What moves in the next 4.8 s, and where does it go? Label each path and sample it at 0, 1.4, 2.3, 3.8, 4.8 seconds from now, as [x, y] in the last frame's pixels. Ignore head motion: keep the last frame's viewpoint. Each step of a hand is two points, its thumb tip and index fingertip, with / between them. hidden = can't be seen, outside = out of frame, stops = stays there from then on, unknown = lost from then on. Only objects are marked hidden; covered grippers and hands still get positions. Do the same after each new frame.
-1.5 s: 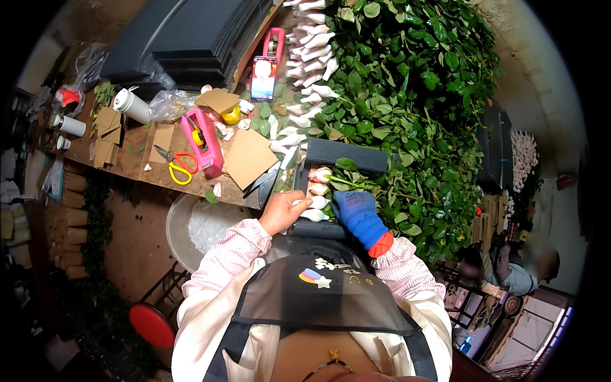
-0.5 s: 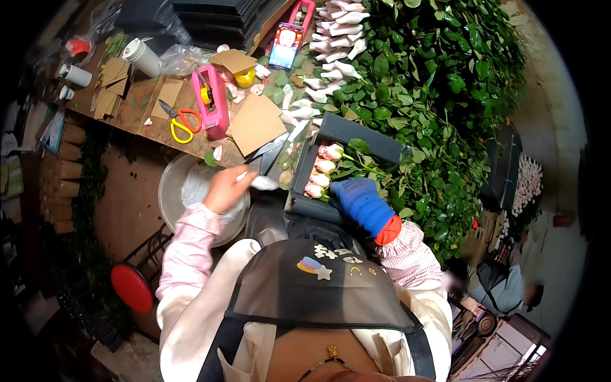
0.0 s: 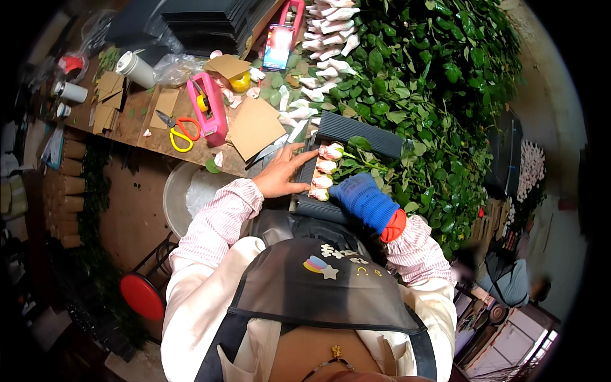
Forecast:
brown cardboard piece: [255, 127] [255, 127] [255, 127] [256, 118] [330, 175]
left hand: [307, 190]/[316, 152] [326, 184]/[323, 162] [325, 175]/[317, 148] [247, 130]/[244, 123] [324, 200]/[339, 153]
right hand: [341, 198]/[339, 195] [331, 177]/[336, 172] [332, 168]/[339, 167] [354, 177]/[358, 156] [350, 206]/[354, 211]

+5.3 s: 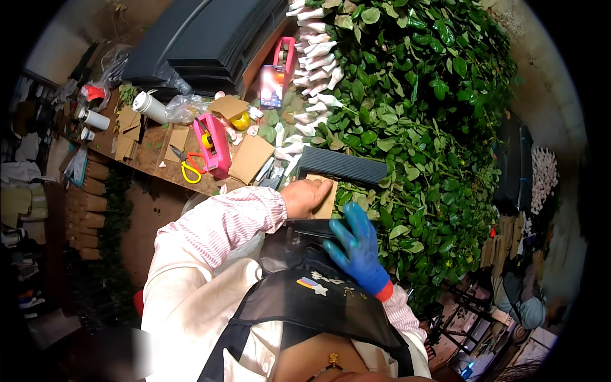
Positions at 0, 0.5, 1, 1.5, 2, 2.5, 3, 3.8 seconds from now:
brown cardboard piece: [323, 198] [322, 183] hidden hidden hidden hidden hidden hidden
black corrugated wrapping sheet: [336, 189] [329, 197] [327, 208] [327, 202] [325, 200] stops
black stapler: [273, 175] [273, 175] [273, 175] [273, 175] [279, 186] [285, 205] [265, 225] [277, 172]
left hand: [316, 215]/[327, 184] [311, 223]/[323, 212] [319, 218]/[328, 206] [289, 209]/[285, 198] [277, 209]/[274, 189] [274, 219]/[276, 204] [262, 220]/[262, 212] [272, 167]/[274, 162]
right hand: [330, 242]/[334, 219] [333, 196]/[339, 193] [339, 188]/[332, 173] [338, 219]/[329, 197] [341, 221]/[329, 199] [340, 222]/[329, 200] [347, 221]/[331, 197] [342, 221]/[331, 197]

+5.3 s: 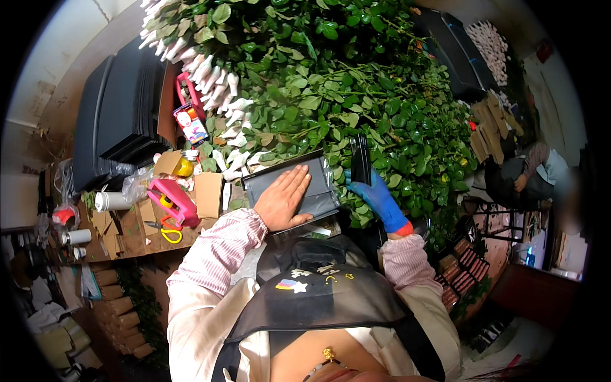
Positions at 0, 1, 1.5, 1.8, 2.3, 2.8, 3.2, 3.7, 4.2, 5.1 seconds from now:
black stapler: [360, 162] [333, 198] [241, 212] [244, 199] [238, 209] stops
short clear tape strip: hidden hidden hidden hidden [183, 206] [193, 219] [268, 188] hidden hidden hidden
long clear tape strip: hidden hidden hidden hidden hidden hidden hidden hidden [207, 236] [289, 214]
left hand: [310, 215]/[309, 175] [313, 227]/[296, 188] [251, 227]/[233, 204] [250, 216]/[243, 199] [182, 209]/[190, 210] [196, 220]/[201, 226] [266, 198]/[265, 207] [218, 218]/[207, 219] [209, 235]/[215, 238] [272, 183]/[271, 179]
right hand: [352, 188]/[353, 170] [338, 221]/[340, 196] [360, 172]/[364, 171] [324, 184]/[320, 170] [307, 191]/[301, 172] [308, 198]/[302, 182] [314, 195]/[308, 177] [297, 208]/[289, 192] [215, 236]/[215, 233] [316, 248]/[308, 250]

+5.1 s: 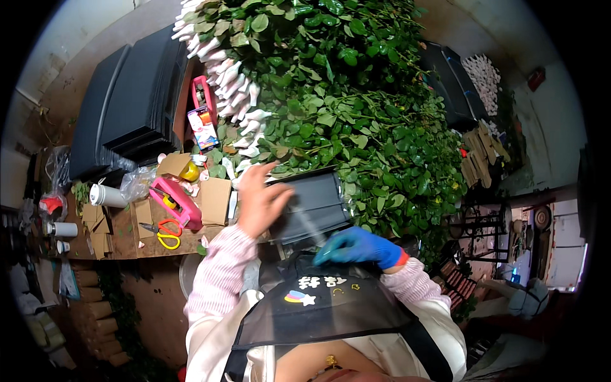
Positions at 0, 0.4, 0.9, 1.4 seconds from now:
long clear tape strip: [307, 223] [345, 205] [334, 195] [348, 197]
left hand: [288, 194]/[287, 189] [336, 161]/[334, 143] [313, 187]/[316, 172] [241, 225]/[241, 222]
right hand: [333, 256]/[322, 259] [358, 239]/[351, 240] [338, 231]/[338, 226] [268, 255]/[263, 240]

